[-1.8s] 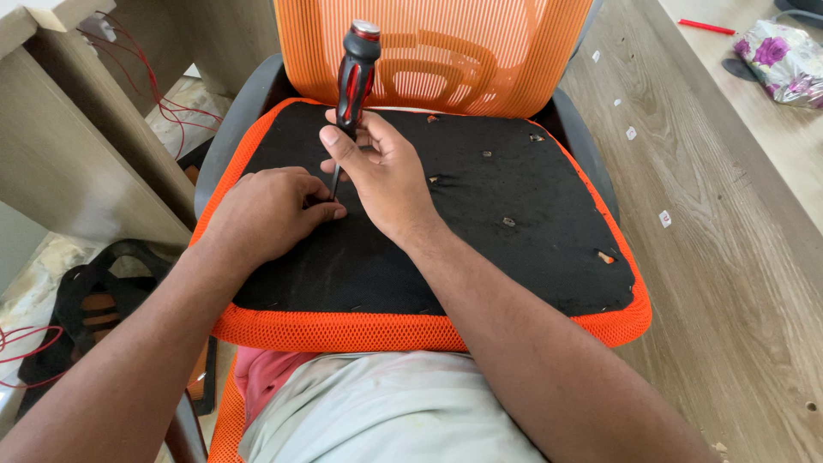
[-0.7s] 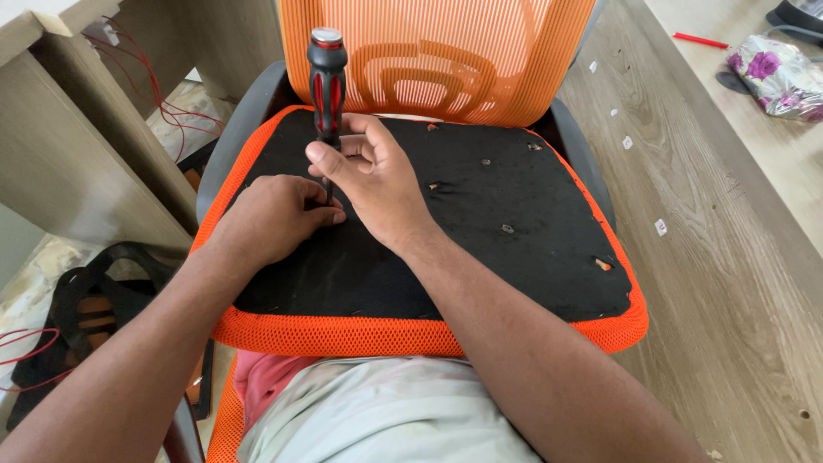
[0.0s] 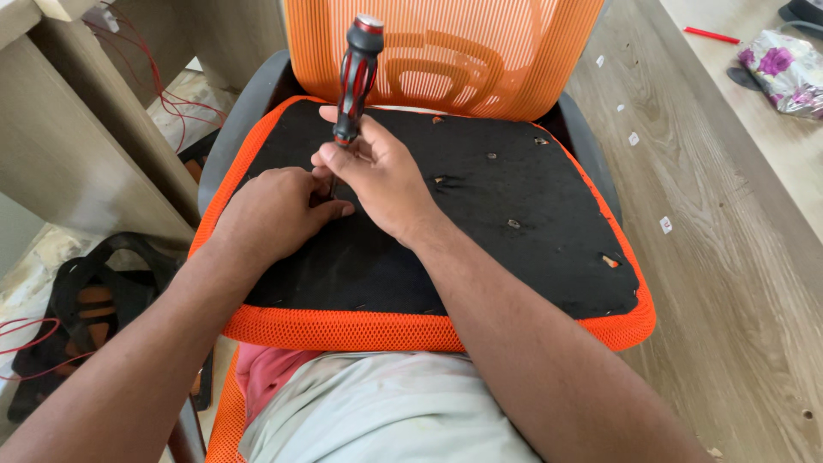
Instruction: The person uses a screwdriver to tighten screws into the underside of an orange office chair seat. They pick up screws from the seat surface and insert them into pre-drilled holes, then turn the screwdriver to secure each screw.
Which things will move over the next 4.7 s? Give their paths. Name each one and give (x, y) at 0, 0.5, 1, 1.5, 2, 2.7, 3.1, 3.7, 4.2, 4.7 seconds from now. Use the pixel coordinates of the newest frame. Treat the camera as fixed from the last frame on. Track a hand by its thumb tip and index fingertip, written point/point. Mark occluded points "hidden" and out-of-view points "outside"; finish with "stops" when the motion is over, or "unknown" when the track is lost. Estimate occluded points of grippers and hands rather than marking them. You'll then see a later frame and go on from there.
red and black screwdriver: (355, 90) (352, 90) (356, 85) (342, 86) (355, 85) (341, 85) (355, 93) (347, 95) (368, 100) (369, 100)
right hand: (327, 149)/(322, 113) (335, 162)/(335, 111) (339, 163)/(326, 146) (333, 164)/(323, 153) (345, 136)/(347, 113) (330, 141)/(332, 130) (343, 135)/(327, 118) (341, 138)/(325, 119) (331, 140)/(344, 133) (334, 151)/(351, 133)

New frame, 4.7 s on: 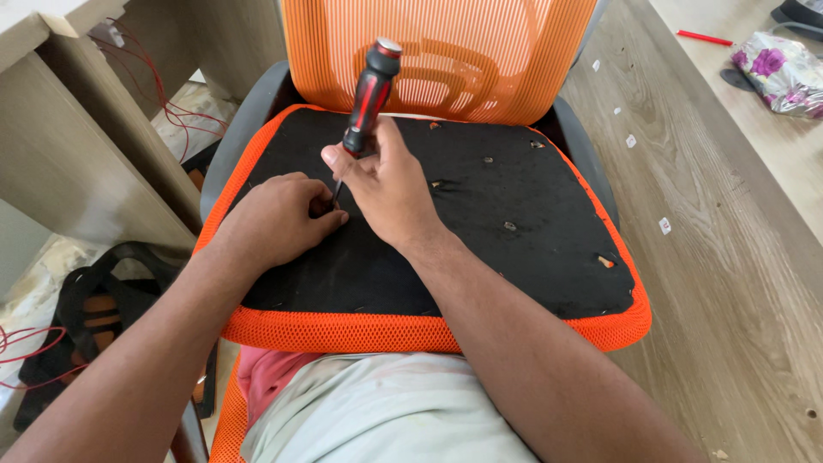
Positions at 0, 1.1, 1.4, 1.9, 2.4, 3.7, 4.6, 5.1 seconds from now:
red and black screwdriver: (366, 105) (353, 97) (354, 92) (346, 91) (350, 93) (357, 101) (343, 94) (344, 95)
left hand: (343, 220)/(324, 212) (347, 232)/(322, 207) (348, 231)/(324, 200) (347, 231)/(323, 206) (348, 232)/(319, 203) (275, 193)/(242, 158) (289, 189)/(257, 155) (331, 234)/(314, 215)
right hand: (333, 155)/(349, 138) (325, 175)/(316, 170) (336, 169)/(323, 159) (334, 168)/(320, 166) (337, 170)/(323, 167) (328, 173)/(337, 173) stops

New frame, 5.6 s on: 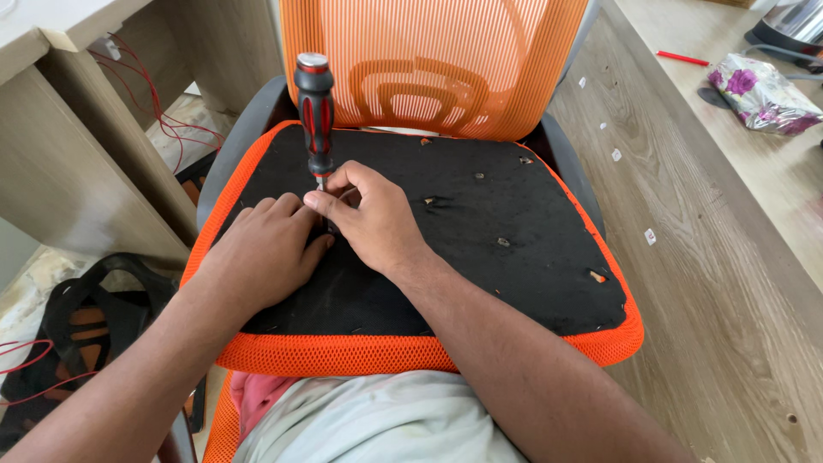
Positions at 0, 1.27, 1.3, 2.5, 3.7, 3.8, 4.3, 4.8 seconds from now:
red and black screwdriver: (318, 126) (351, 122) (347, 122) (339, 118) (336, 119) (332, 122) (320, 135) (343, 125)
left hand: (326, 245)/(310, 221) (324, 242)/(305, 228) (324, 242)/(305, 227) (318, 243)/(310, 201) (317, 245)/(309, 212) (318, 244)/(310, 211) (316, 247)/(311, 217) (318, 246)/(315, 214)
right hand: (309, 198)/(322, 200) (324, 188)/(317, 186) (324, 190)/(314, 188) (323, 190)/(318, 191) (325, 193)/(319, 192) (318, 197)/(322, 197) (311, 206)/(322, 198) (321, 194)/(328, 194)

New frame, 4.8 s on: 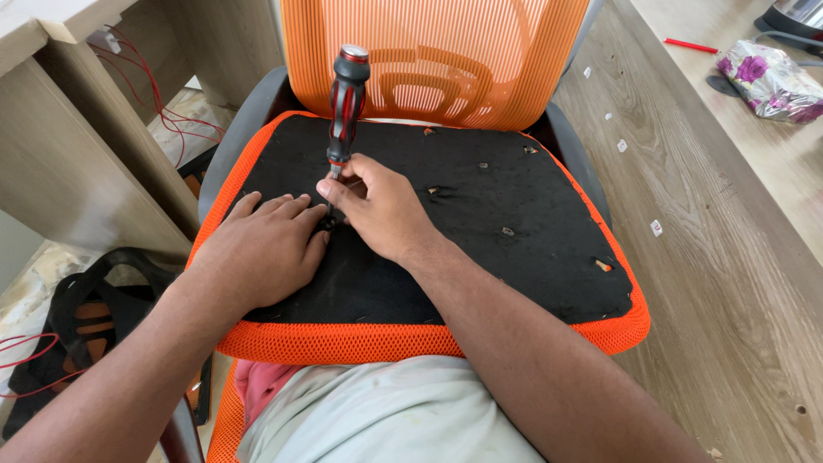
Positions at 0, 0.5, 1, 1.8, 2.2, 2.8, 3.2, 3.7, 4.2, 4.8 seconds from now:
right hand: (324, 186)/(330, 186) (324, 185)/(318, 183) (327, 191)/(316, 183) (324, 193)/(317, 185) (321, 190)/(307, 183) (320, 194)/(320, 186) (315, 193)/(314, 183) (318, 197)/(314, 194) (322, 202)/(330, 201) (323, 192)/(318, 191)

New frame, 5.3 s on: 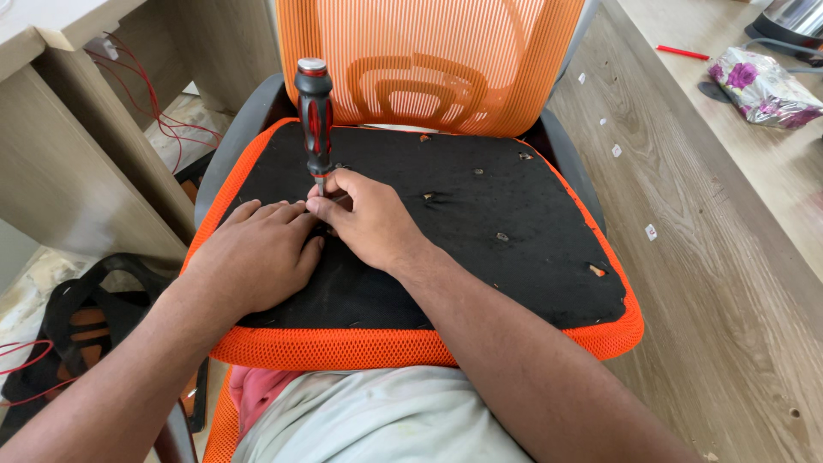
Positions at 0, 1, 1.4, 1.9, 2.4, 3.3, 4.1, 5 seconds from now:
left hand: (315, 244)/(310, 216) (317, 242)/(321, 217) (321, 241)/(310, 229) stops
right hand: (313, 205)/(316, 202) (316, 199)/(315, 193) (316, 195)/(314, 193) (318, 172)/(316, 153) (317, 171)/(323, 167) (318, 172)/(318, 162) (321, 172)/(320, 165) (313, 179)/(312, 163)

